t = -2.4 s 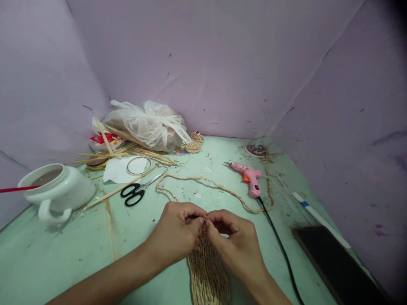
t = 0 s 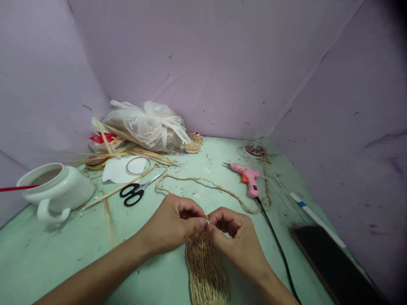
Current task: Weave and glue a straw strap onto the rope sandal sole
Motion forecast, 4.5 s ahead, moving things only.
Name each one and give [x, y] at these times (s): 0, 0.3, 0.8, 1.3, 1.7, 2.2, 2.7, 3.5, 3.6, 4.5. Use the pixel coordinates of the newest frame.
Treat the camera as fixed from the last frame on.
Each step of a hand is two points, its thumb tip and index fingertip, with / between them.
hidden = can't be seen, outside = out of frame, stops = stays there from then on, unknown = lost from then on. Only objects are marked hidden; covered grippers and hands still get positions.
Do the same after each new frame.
left hand: [206, 223]/[206, 229] [202, 218]/[203, 226] [204, 218]/[204, 221] [204, 220]/[207, 221] [203, 221]/[205, 223] [201, 221]/[208, 227] [201, 223]/[210, 230] [209, 218]/[208, 222] [212, 219]/[208, 220] [212, 222]/[208, 225]
right hand: [207, 224]/[209, 232] [208, 224]/[206, 225] [208, 220]/[202, 223] [209, 222]/[204, 225] [208, 223]/[202, 226] [209, 222]/[208, 230] [208, 223]/[207, 229] [211, 219]/[211, 225] [212, 218]/[212, 224] [214, 221]/[212, 223]

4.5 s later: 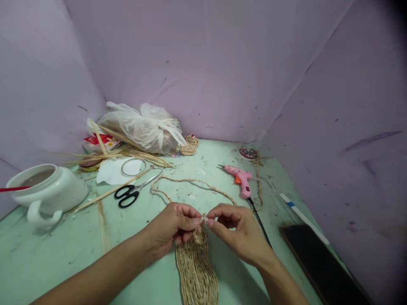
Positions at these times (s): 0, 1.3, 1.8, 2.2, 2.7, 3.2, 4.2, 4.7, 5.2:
woven rope sandal sole: [196, 269] [197, 272] [196, 272] [198, 271] [199, 269] [199, 268] [199, 272] [199, 273] [197, 284]
left hand: [205, 222]/[201, 225] [203, 237]/[199, 237] [203, 228]/[199, 231] [204, 224]/[198, 228] [201, 218]/[196, 223] [200, 218]/[195, 223] [199, 216]/[178, 232] [191, 224]/[188, 233] [197, 208]/[176, 224]
right hand: [207, 220]/[205, 223] [209, 224]/[204, 234] [212, 211]/[212, 218] [217, 204]/[213, 212] [191, 226]/[194, 217] [201, 217]/[196, 221] [193, 224]/[201, 236] [196, 229]/[198, 233] [191, 227]/[195, 231]

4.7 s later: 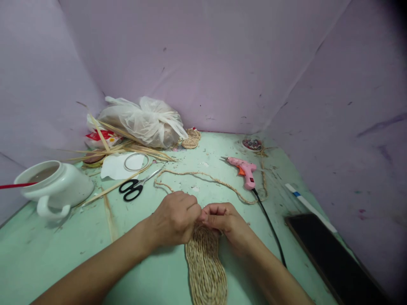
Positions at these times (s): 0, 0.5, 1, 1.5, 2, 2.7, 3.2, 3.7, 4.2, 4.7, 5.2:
woven rope sandal sole: [205, 261] [203, 270] [201, 270] [203, 273] [202, 274] [201, 280] [202, 278] [201, 279] [202, 277] stops
black-handled scissors: [139, 185] [139, 185] [139, 185] [142, 176] [178, 198] [194, 215] [192, 218] [192, 217] [190, 221] [184, 211] [131, 183]
left hand: [195, 215]/[192, 223] [200, 199]/[180, 215] [164, 184]/[168, 181] [127, 193]/[132, 187] [179, 222]/[179, 219] [184, 242]/[192, 231] [180, 241]/[183, 245] [182, 240]/[189, 225] [177, 245]/[188, 239] [176, 230]/[183, 224] [129, 190]/[128, 190]
right hand: [200, 219]/[202, 223] [195, 217]/[199, 221] [199, 208]/[201, 213] [204, 204]/[204, 197] [203, 205]/[203, 199] [192, 216]/[191, 209] [193, 214]/[193, 208] [192, 217]/[191, 213] [192, 216]/[191, 210] [194, 212]/[195, 204] [192, 214]/[196, 203]

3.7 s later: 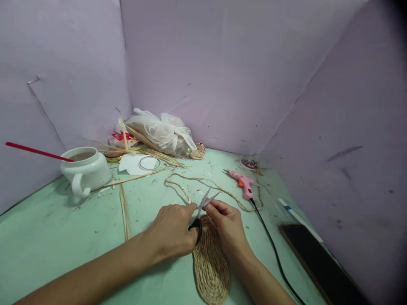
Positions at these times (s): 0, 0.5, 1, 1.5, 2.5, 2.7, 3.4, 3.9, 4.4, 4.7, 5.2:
woven rope sandal sole: [210, 258] [210, 257] [210, 257] [210, 257] [206, 249] [202, 249] [197, 246] [197, 245] [198, 249] [196, 247] [197, 227]
black-handled scissors: [199, 213] [198, 215] [195, 204] [150, 175] [147, 177] [147, 177] [147, 177] [147, 177] [147, 177] [147, 177] [144, 179]
left hand: [194, 225]/[198, 217] [189, 229]/[197, 227] [190, 215]/[194, 212] [150, 179]/[147, 181] [205, 225]/[202, 222] [203, 224]/[202, 223] [204, 221]/[200, 217] [204, 222]/[198, 218] [206, 223]/[201, 219] [205, 223]/[201, 219] [141, 179]/[139, 181]
right hand: [204, 205]/[202, 204] [204, 205]/[202, 202] [206, 202]/[206, 198] [204, 204]/[205, 198] [220, 214]/[213, 210] [218, 220]/[215, 215] [213, 213]/[208, 219] [212, 213]/[216, 214] [210, 215]/[212, 221] [215, 205]/[212, 207] [211, 207]/[209, 212]

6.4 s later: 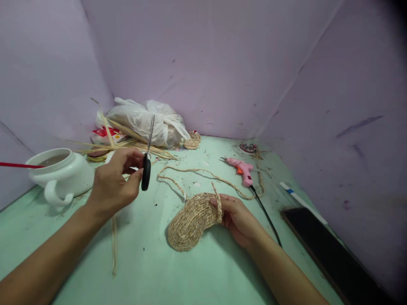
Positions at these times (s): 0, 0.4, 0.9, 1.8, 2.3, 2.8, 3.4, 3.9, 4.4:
woven rope sandal sole: [193, 219] [199, 234] [194, 245] [198, 205] [197, 205] [199, 205] [208, 197] [207, 200] [206, 200]
black-handled scissors: [148, 160] [185, 204] [186, 209] [193, 225] [196, 226] [196, 224] [193, 228] [195, 230] [194, 218]
left hand: [142, 170]/[142, 157] [171, 208]/[178, 209] [179, 215]/[192, 204] [191, 220]/[206, 229] [192, 224]/[209, 230] [190, 219]/[211, 230] [179, 213]/[207, 231] [192, 243]/[199, 229] [182, 205]/[203, 222]
right hand: [208, 200]/[208, 204] [207, 201]/[203, 195] [203, 210]/[201, 205] [212, 198]/[215, 194] [211, 196]/[215, 194] [213, 196]/[217, 194] [219, 203]/[222, 197] [214, 201]/[218, 197] [215, 201]/[217, 201]

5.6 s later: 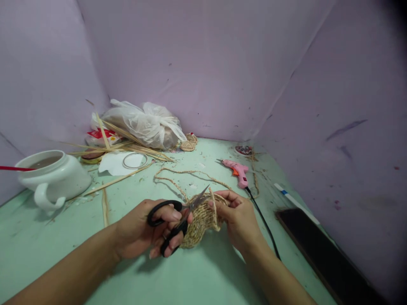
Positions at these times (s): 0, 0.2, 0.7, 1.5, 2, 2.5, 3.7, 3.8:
woven rope sandal sole: [202, 218] [201, 207] [182, 241] [192, 222] [193, 224] [195, 228] [189, 227] [188, 227]
black-handled scissors: [180, 216] [166, 216] [177, 203] [167, 194] [154, 192] stops
left hand: [178, 218]/[190, 226] [171, 212]/[179, 217] [188, 218]/[183, 200] [169, 202]/[171, 190] [200, 206]/[190, 227] [208, 214]/[197, 230] [144, 197]/[149, 197] [142, 199]/[149, 197]
right hand: [209, 202]/[214, 195] [216, 192]/[221, 189] [193, 217]/[194, 210] [205, 202]/[206, 198] [197, 207]/[199, 205] [198, 208]/[198, 205] [202, 203]/[202, 203] [201, 203]/[202, 203]

